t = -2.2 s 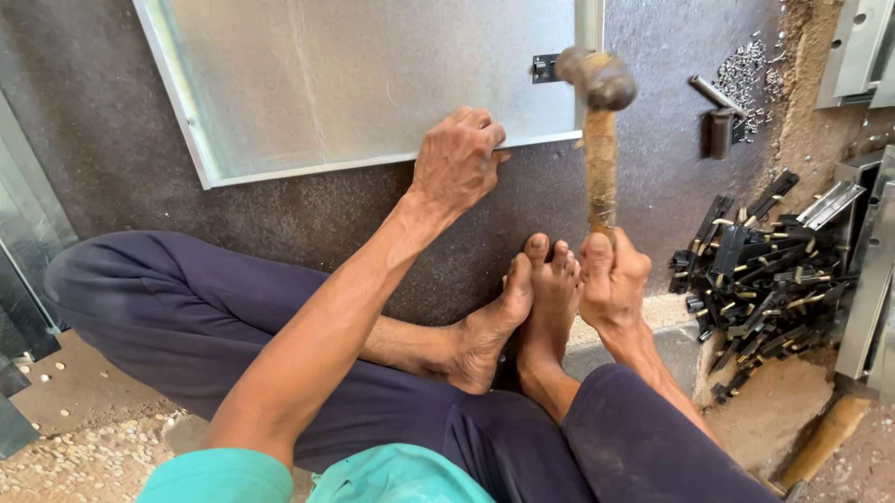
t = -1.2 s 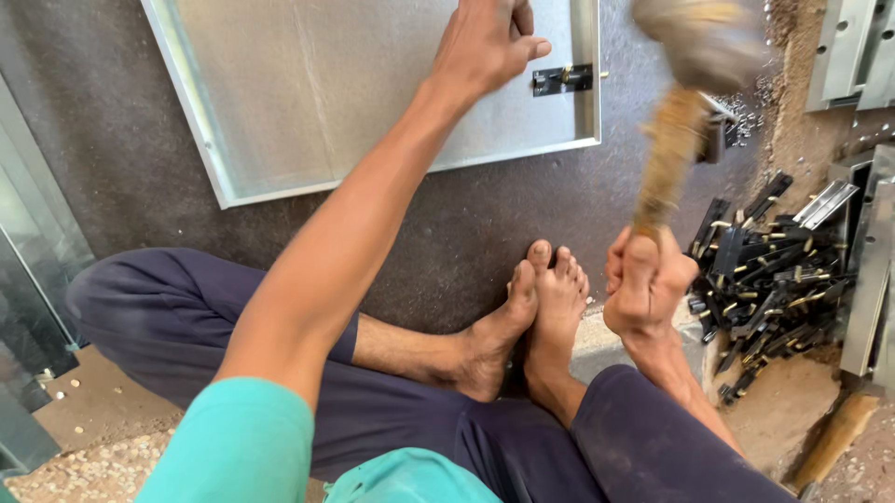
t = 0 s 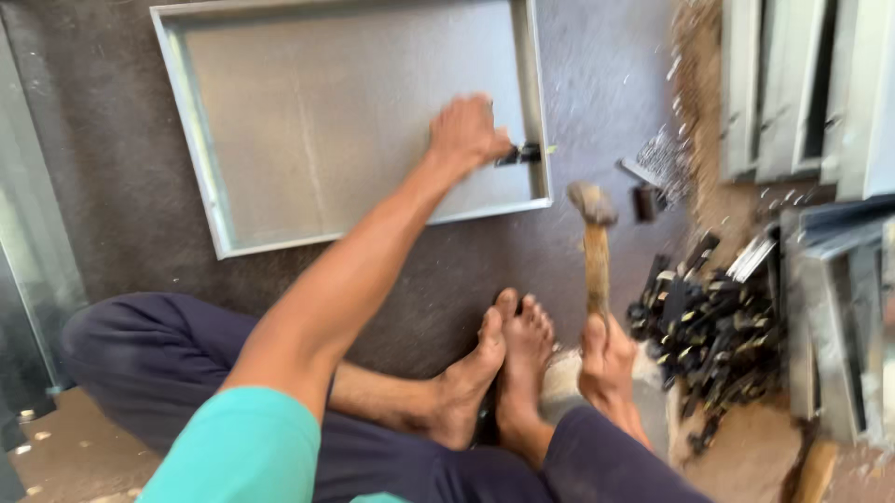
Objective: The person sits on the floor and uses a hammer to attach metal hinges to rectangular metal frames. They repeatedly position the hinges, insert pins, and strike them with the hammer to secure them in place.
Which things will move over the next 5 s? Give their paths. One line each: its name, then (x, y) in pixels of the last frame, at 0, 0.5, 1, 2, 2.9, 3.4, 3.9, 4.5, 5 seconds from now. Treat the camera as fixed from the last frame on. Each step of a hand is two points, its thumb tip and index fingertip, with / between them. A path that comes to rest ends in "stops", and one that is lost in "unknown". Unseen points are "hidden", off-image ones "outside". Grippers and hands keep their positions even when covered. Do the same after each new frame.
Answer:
wooden-handled hammer: (596, 254) (631, 245) (631, 245) (631, 245) (631, 245) (631, 245) (615, 216) (595, 180) (587, 138)
rectangular sheet-metal frame: (357, 119) (391, 94) (273, 42) (327, 164) (327, 164) (344, 153) (379, 138) stops
black hinge with brass pin: hidden hidden hidden hidden (512, 106) (513, 96) (531, 85) (527, 103) (526, 94)
small dark metal die: (680, 199) (680, 199) (680, 199) (680, 199) (594, 144) (528, 150) hidden hidden hidden
left hand: (512, 132)/(494, 116) (493, 202)/(466, 186) (308, 208)/(245, 94) (494, 204)/(486, 183) (478, 126)/(482, 111) (487, 130)/(486, 112) (507, 118)/(506, 103) (514, 118)/(507, 113) (516, 115)/(507, 111)
right hand: (605, 310)/(596, 332) (591, 269)/(608, 245) (527, 182)/(542, 160) (603, 241)/(608, 227) (583, 128)/(581, 124) (516, 132)/(529, 146) (562, 183)/(588, 161) (600, 248)/(587, 259) (583, 205)/(581, 235)

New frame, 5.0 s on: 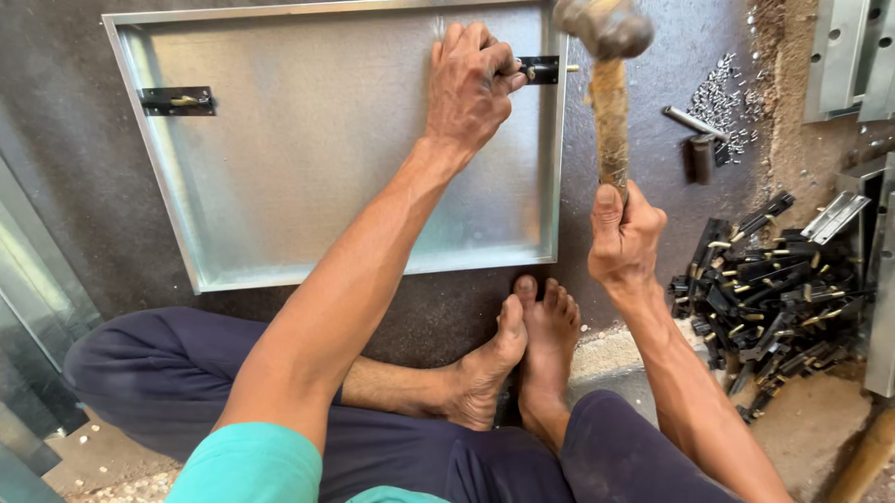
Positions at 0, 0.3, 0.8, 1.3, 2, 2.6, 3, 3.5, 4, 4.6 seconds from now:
wooden-handled hammer: (610, 106) (673, 183) (633, 252) (672, 170) (629, 105) (659, 285) (632, 215) (617, 213) outside (621, 111)
thin steel punch rod: (694, 123) (691, 114) (687, 97) (559, 32) (583, 45) (671, 267) stops
thick dark metal cylinder: (701, 159) (701, 159) (701, 159) (701, 159) (701, 159) (730, 154) (538, 14) (548, 7) (576, 32) (570, 17)
left hand: (527, 78)/(517, 74) (529, 82)/(531, 62) (647, 89)/(668, 79) (550, 42)/(560, 22) (544, 42)/(569, 30) (709, 138)/(721, 124) (549, 29)/outside (550, 31)/outside (559, 49)/(567, 36) (555, 38)/(565, 21)
right hand: (605, 186)/(604, 215) (650, 255)/(635, 272) (626, 312)/(618, 334) (679, 257)/(662, 285) (646, 191)/(651, 218) (649, 341)/(636, 362) (635, 283)/(626, 313) (620, 291)/(619, 313) (767, 244)/(716, 249) (627, 196)/(624, 232)

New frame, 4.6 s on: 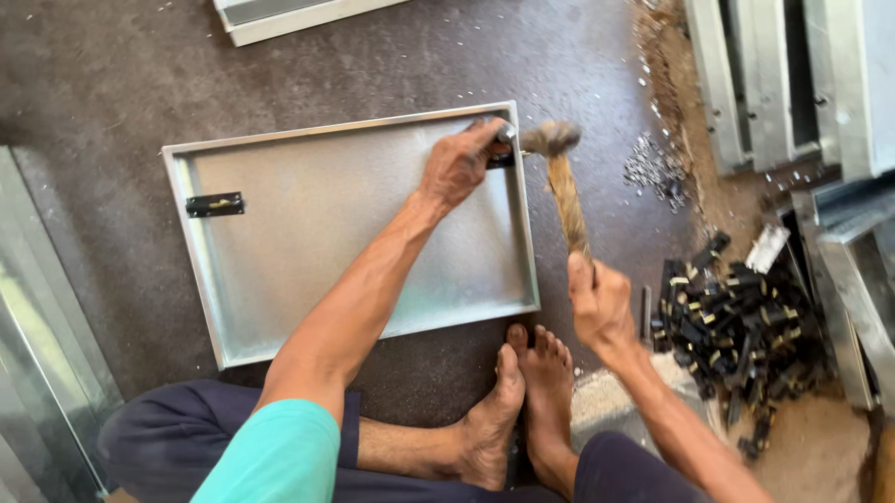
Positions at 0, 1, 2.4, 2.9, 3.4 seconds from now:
wooden-handled hammer: (564, 193) (609, 293) (566, 217) (550, 212) (519, 219)
rectangular sheet-metal frame: (357, 233) (368, 260) hidden hidden (363, 233)
thick dark metal cylinder: (502, 136) (607, 174) stops
left hand: (500, 145)/(505, 132) (410, 355)/(381, 354) unknown
right hand: (582, 260)/(587, 291) (636, 195)/(645, 195) (578, 299)/(581, 304) (562, 281)/(562, 314) (547, 280)/(557, 313)

